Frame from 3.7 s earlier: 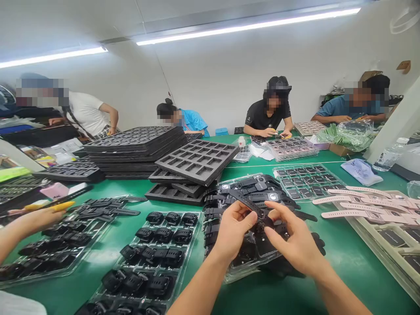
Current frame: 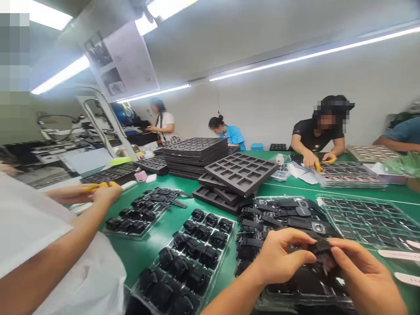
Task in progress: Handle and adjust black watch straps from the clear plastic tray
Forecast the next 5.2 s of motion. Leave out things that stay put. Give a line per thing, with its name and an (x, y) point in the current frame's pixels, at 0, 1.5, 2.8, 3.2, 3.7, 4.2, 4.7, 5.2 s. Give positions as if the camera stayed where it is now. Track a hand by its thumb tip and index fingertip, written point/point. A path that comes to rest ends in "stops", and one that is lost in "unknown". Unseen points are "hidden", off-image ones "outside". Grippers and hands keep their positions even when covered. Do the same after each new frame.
black smartwatch with strap: (322, 249) (316, 250) (326, 233) (329, 258) (320, 256) (310, 253) hidden hidden
black smartwatch with strap: hidden hidden hidden (287, 246) (275, 248) (274, 250) (286, 213) (260, 218)
left hand: (320, 261)/(319, 243) (315, 262)/(320, 256) (300, 234)/(304, 225) (278, 214)/(282, 210) (263, 207)/(268, 205) (266, 213)/(272, 211) (247, 203)/(246, 196) (256, 200)/(259, 197)
right hand: (332, 251)/(329, 247) (330, 256)/(323, 247) (352, 245)/(346, 235) (359, 280)/(349, 273) (284, 254)/(287, 257) (276, 254)/(278, 254) (280, 210)/(286, 216) (297, 242)/(294, 224)

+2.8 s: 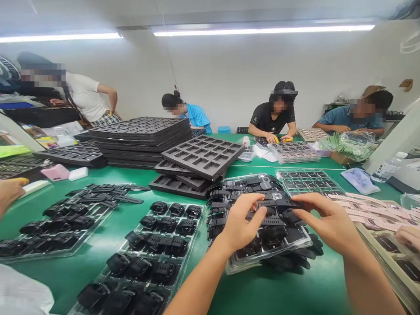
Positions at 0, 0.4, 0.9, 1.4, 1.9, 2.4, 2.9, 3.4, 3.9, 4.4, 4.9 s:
black smartwatch with strap: (282, 205) (282, 222) (276, 223) (269, 224) hidden hidden hidden hidden hidden hidden hidden
black smartwatch with strap: hidden (250, 222) (240, 226) (239, 227) (249, 193) (224, 203) (256, 201) (256, 204) (253, 210) (251, 202) (252, 199)
left hand: (261, 209)/(265, 200) (242, 195)/(245, 191) (228, 191)/(232, 188) (231, 196)/(237, 193) (210, 190)/(209, 183) (220, 185)/(223, 181) (246, 208)/(257, 192) (259, 210)/(259, 199) (266, 217)/(264, 196) (240, 193)/(246, 188) (251, 202)/(252, 194)
right hand: (298, 208)/(294, 201) (300, 231)/(294, 228) (248, 228)/(250, 230) (241, 229)/(244, 228) (244, 191)/(250, 195) (259, 217)/(256, 201) (261, 198)/(259, 195) (263, 197)/(261, 195) (261, 202)/(259, 201) unknown

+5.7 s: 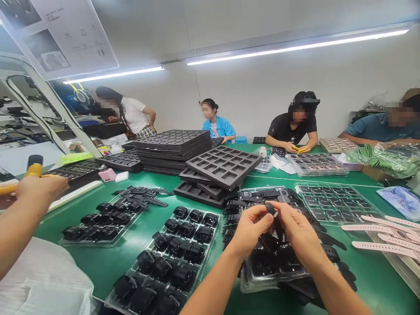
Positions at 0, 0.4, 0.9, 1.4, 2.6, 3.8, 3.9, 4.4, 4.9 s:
black smartwatch with strap: (276, 219) (295, 216) (296, 218) (296, 216) (295, 220) (286, 224) (284, 224) (287, 229) (296, 225)
left hand: (276, 218)/(278, 213) (293, 238)/(294, 242) (295, 239)/(302, 250) (296, 235)/(301, 246) (286, 232)/(296, 226) (280, 222)/(285, 224) (280, 220)/(281, 221) (285, 223)/(284, 228) (291, 236)/(290, 218)
right hand: (278, 209)/(270, 208) (294, 198)/(292, 207) (300, 195)/(296, 201) (300, 195)/(295, 199) (298, 219)/(295, 237) (285, 233)/(284, 210) (284, 232)/(288, 209) (282, 237)/(282, 216) (300, 227)/(299, 225)

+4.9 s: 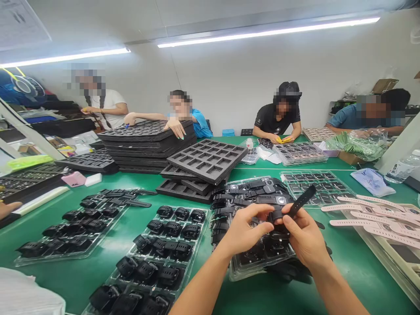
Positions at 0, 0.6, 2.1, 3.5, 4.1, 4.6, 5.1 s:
black smartwatch with strap: (278, 214) (277, 212) (276, 236) (269, 228) (267, 228) (264, 203) (269, 198)
left hand: (274, 225)/(273, 207) (275, 224)/(275, 211) (281, 253)/(275, 234) (275, 237)/(271, 224) (274, 237)/(270, 224) (267, 205)/(265, 194) (273, 201)/(270, 188)
right hand: (282, 215)/(281, 213) (283, 216)/(282, 211) (283, 227)/(277, 208) (276, 234)/(274, 233) (272, 235)/(270, 231) (273, 203)/(268, 195) (279, 203)/(280, 200)

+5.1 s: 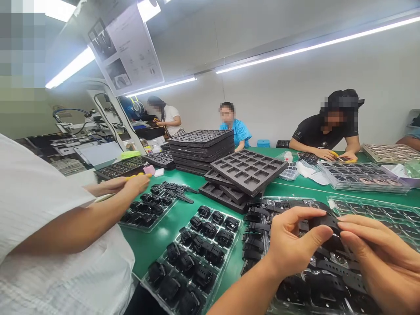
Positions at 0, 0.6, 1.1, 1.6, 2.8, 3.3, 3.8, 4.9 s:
black smartwatch with strap: (325, 227) (323, 228) (329, 228) (336, 229) (324, 242) (318, 236) (312, 228) (307, 242)
left hand: (336, 234)/(327, 216) (339, 237)/(327, 220) (336, 235)/(325, 215) (338, 241)/(335, 230) (335, 254)/(334, 245) unknown
right hand: (340, 237)/(341, 234) (337, 232)/(334, 233) (340, 228)/(336, 225) (341, 223)/(327, 218) (328, 242)/(330, 239) unknown

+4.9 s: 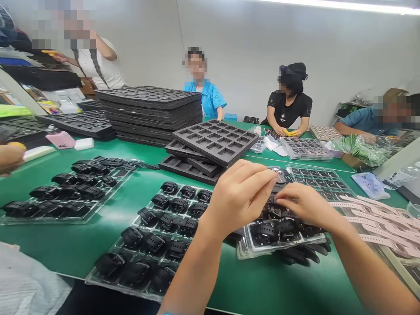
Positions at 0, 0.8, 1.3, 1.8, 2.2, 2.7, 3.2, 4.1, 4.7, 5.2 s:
black smartwatch with strap: hidden (280, 194) (267, 172) (305, 175) (294, 183) (289, 186) (294, 182) (294, 187) (319, 191) (299, 184)
left hand: (273, 181)/(279, 181) (274, 182)/(280, 181) (269, 153)/(271, 154) unknown
right hand: (275, 203)/(271, 206) (286, 195)/(292, 194) (285, 200)/(273, 180) (308, 172)/(305, 179) (302, 177)/(298, 177) (298, 179)/(292, 177) (326, 178)/(294, 172) (307, 178)/(287, 179) (330, 170)/(318, 175) (305, 179)/(302, 171)

